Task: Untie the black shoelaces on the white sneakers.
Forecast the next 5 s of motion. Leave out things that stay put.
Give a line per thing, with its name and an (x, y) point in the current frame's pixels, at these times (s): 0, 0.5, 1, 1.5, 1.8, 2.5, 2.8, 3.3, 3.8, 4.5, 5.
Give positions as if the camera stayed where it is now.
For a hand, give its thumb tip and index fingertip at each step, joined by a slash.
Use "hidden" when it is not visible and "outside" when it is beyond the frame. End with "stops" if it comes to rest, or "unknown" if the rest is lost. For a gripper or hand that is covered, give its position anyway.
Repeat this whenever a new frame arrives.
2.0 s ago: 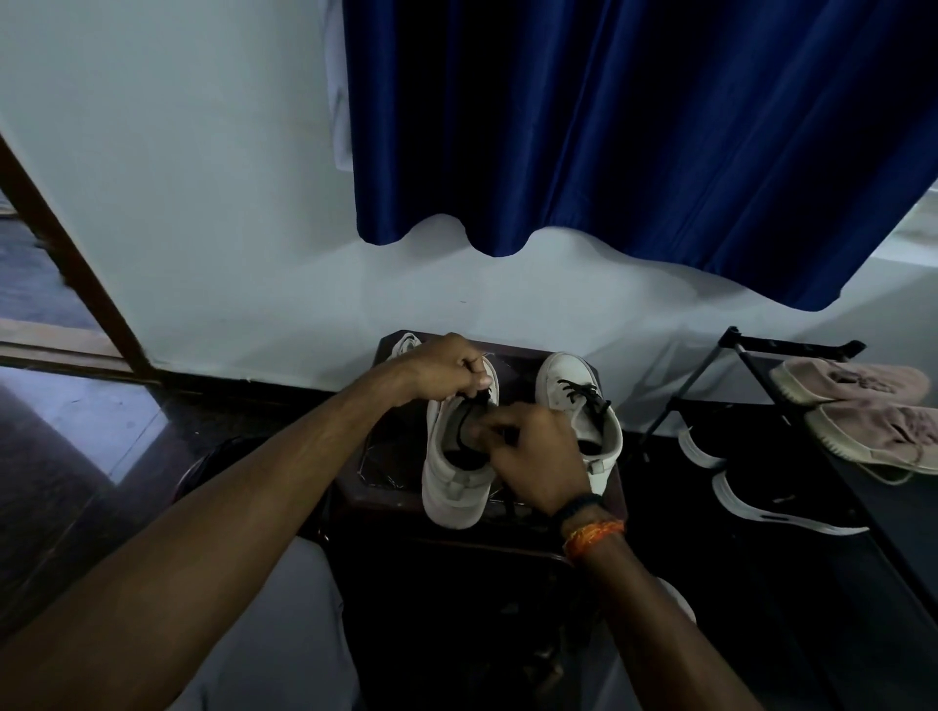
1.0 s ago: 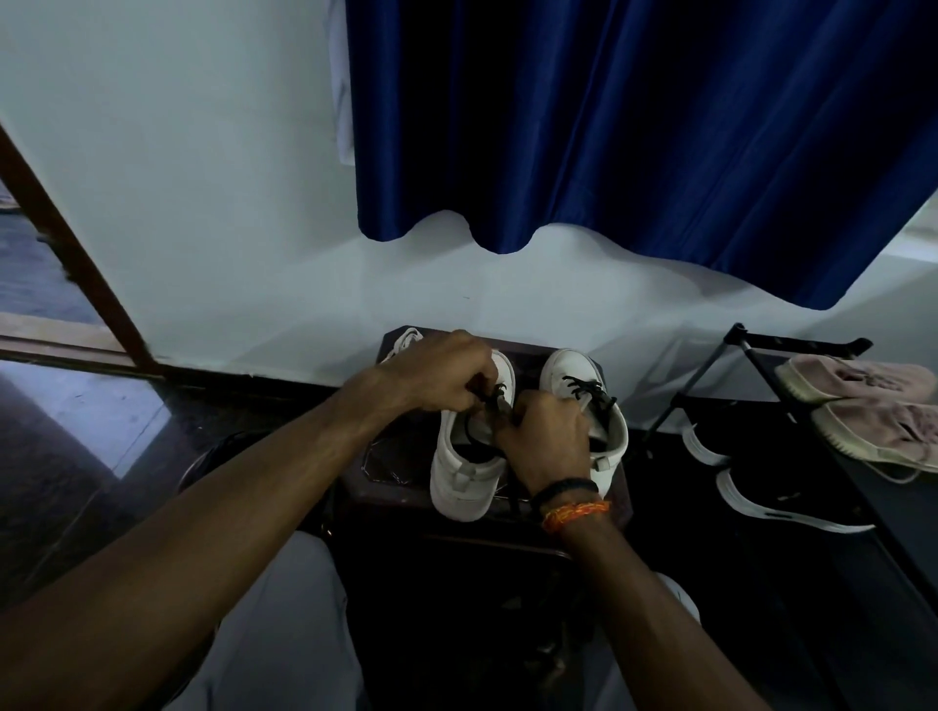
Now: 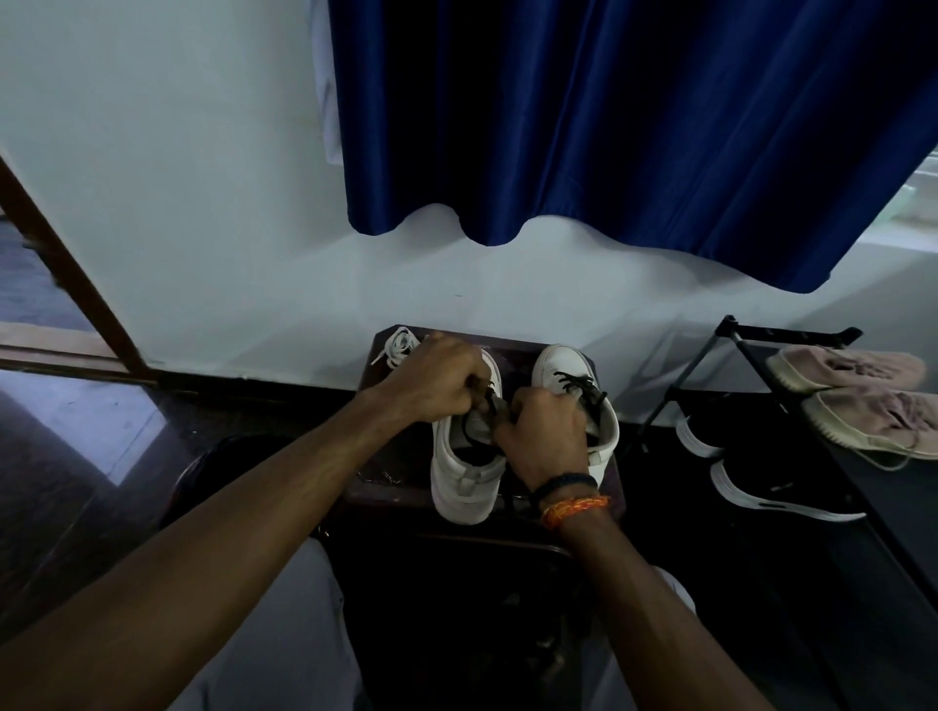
left hand: (469, 396)/(474, 397) (453, 366)/(467, 339) (458, 382)/(457, 379) (468, 396)/(482, 394) (434, 349)/(440, 354) (469, 405)/(486, 399) (448, 359)/(454, 362) (412, 368)/(403, 360) (451, 412)/(457, 400) (455, 414)/(475, 401) (465, 414)/(480, 389)
right hand: (497, 406)/(514, 418) (498, 406)/(516, 422) (495, 404)/(518, 419) (493, 405)/(518, 419) (503, 406)/(522, 416) (499, 409)/(518, 420) (503, 404)/(526, 421) (504, 404)/(523, 414) (516, 410)/(514, 405) (513, 369)/(504, 373) (557, 447)/(536, 458)

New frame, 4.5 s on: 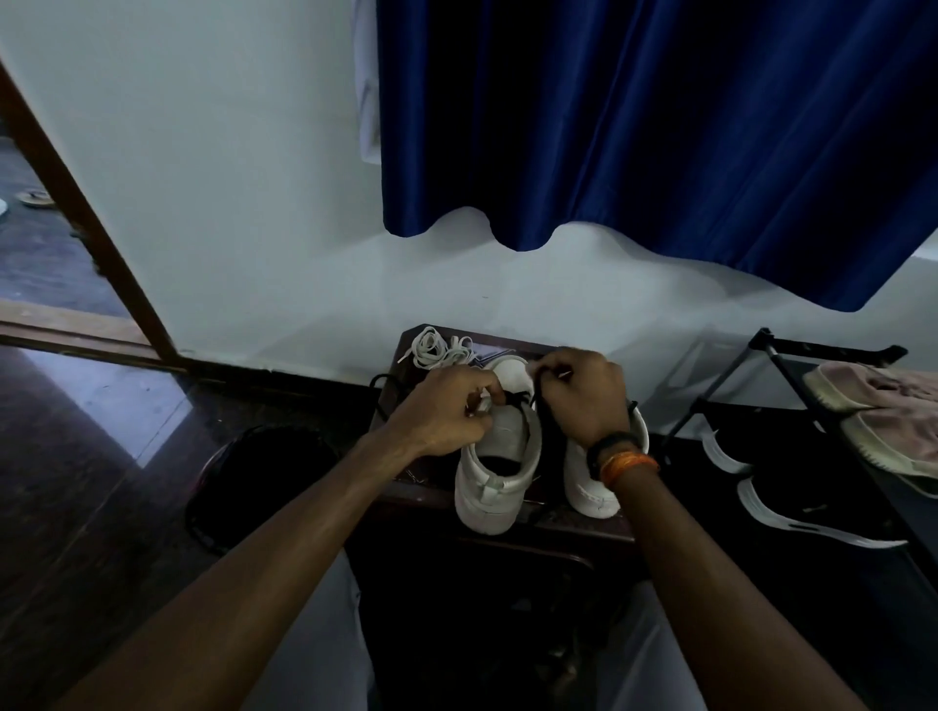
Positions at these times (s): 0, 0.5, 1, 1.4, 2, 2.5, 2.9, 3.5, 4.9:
left hand: (483, 417)/(502, 405) (492, 418)/(508, 393) (501, 403)/(515, 390) (491, 400)/(508, 391) (480, 378)/(479, 374) (504, 394)/(503, 399) (492, 360)/(487, 371) (517, 392)/(512, 392) (524, 400)/(530, 399)
right hand: (543, 374)/(533, 378) (586, 456)/(564, 466) (515, 418)/(534, 415) (539, 412)/(538, 420) (537, 407)/(545, 417) (521, 405)/(547, 415) (532, 408)/(555, 422) stops

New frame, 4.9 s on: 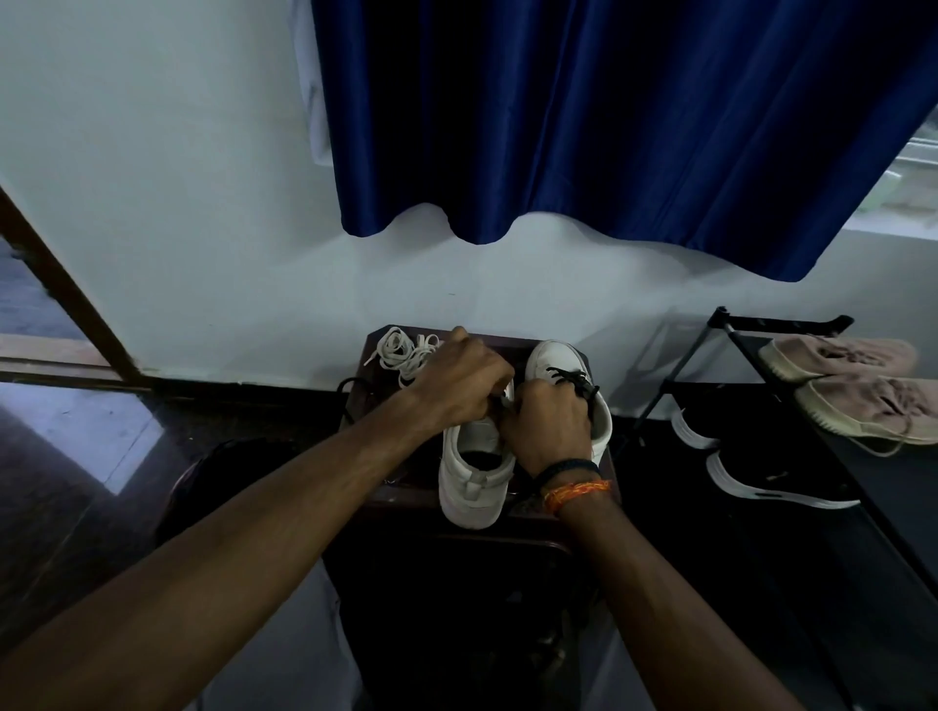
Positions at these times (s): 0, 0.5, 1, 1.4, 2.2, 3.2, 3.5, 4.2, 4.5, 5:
black shoelace: (497, 402) (480, 390) (497, 401) (497, 393) (478, 392) (474, 393) (476, 395) (473, 388) (470, 393) (492, 390)
left hand: (488, 393)/(495, 392) (370, 336)/(373, 334) (487, 406)/(498, 395) (476, 386)/(474, 387) (391, 394)/(401, 378) (445, 402)/(432, 401) (459, 404)/(441, 403) (451, 404)/(439, 403) stops
right hand: (500, 400)/(521, 405) (503, 400)/(521, 404) (506, 400)/(522, 409) (505, 398)/(524, 404) (504, 403)/(521, 406) (492, 397)/(468, 390) (475, 401)/(479, 408) (469, 382)/(484, 375) (469, 397)/(473, 380) (545, 361)/(541, 369)

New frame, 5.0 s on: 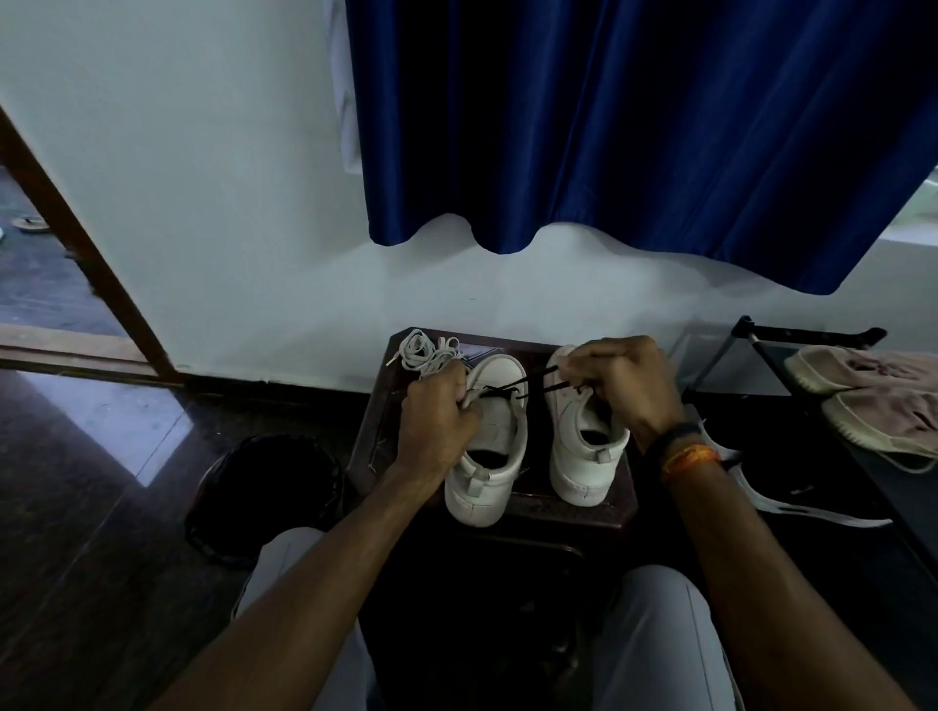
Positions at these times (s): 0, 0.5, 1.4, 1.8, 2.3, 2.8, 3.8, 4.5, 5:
black shoelace: (510, 390) (481, 397) (505, 395) (481, 399) (510, 390) (485, 398) (488, 399) (510, 397) (488, 392)
right hand: (563, 364)/(559, 371) (486, 398)/(491, 391) (551, 389)/(548, 376) (489, 394)/(488, 389) (606, 365)/(600, 376) (485, 403)/(487, 391) (490, 399)/(489, 397) (607, 345)/(600, 353) (514, 386)/(503, 376)

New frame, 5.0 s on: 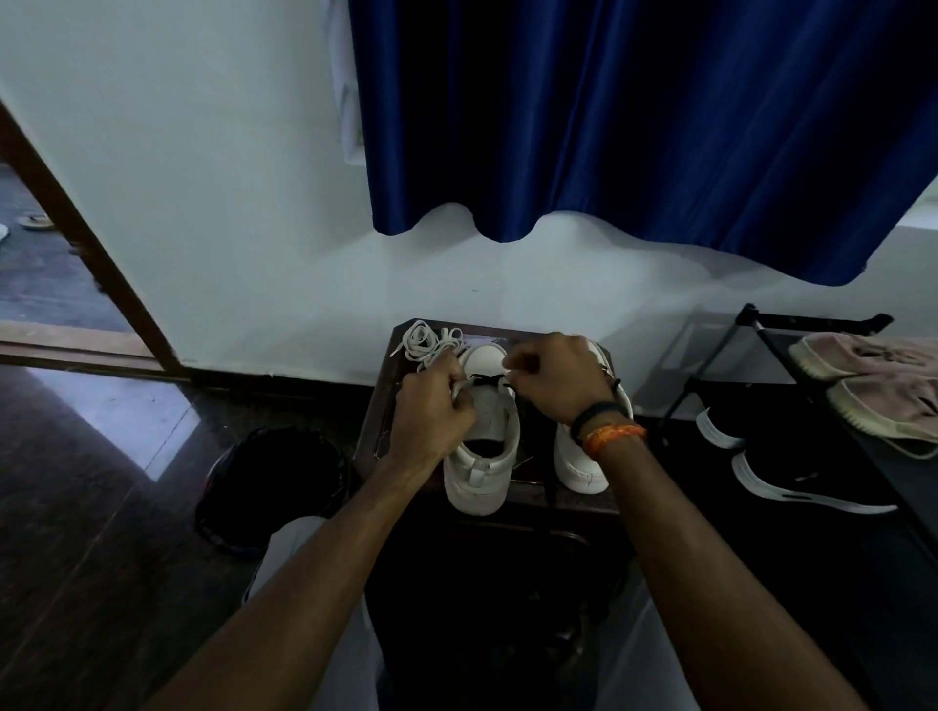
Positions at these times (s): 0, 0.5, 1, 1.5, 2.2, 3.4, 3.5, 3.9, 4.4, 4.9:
right hand: (517, 375)/(506, 365) (479, 381)/(479, 378) (510, 373)/(507, 375) (479, 377)/(485, 388) (477, 380)/(471, 360) (475, 387)/(467, 374) (482, 379)/(478, 372) (518, 366)/(509, 375) (514, 360)/(505, 347) (487, 378)/(492, 386)

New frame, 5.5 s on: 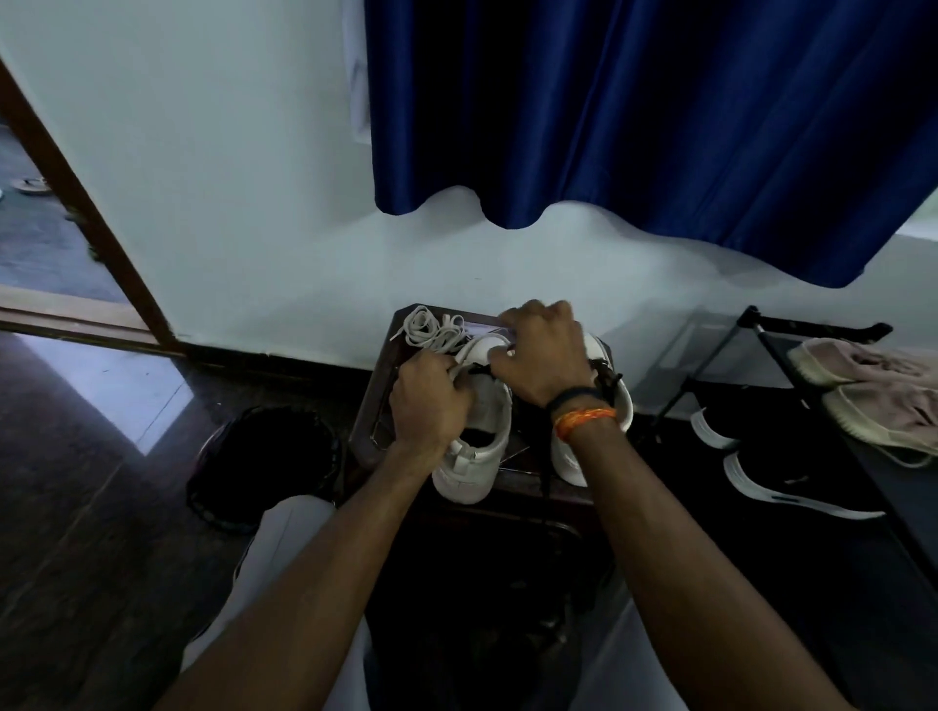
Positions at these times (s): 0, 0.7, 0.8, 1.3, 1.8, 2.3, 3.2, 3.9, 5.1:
black shoelace: (484, 369) (500, 371) (503, 373) (506, 375) (550, 365) (498, 377) (472, 382) (478, 382) (499, 373)
left hand: (464, 372)/(462, 386) (460, 373)/(458, 391) (455, 374)/(449, 394) (458, 383)/(482, 358) (478, 387)/(501, 374) (477, 382)/(478, 375) (412, 342)/(443, 357) (465, 412)/(439, 407) (472, 380)/(486, 369)
right hand: (497, 350)/(501, 331) (527, 349)/(528, 356) (568, 334)/(556, 350) (554, 329)/(556, 337) (649, 270)/(639, 251) (456, 313)/(436, 312) (526, 373)/(495, 369) (520, 376)/(500, 369) (517, 366)/(503, 357)

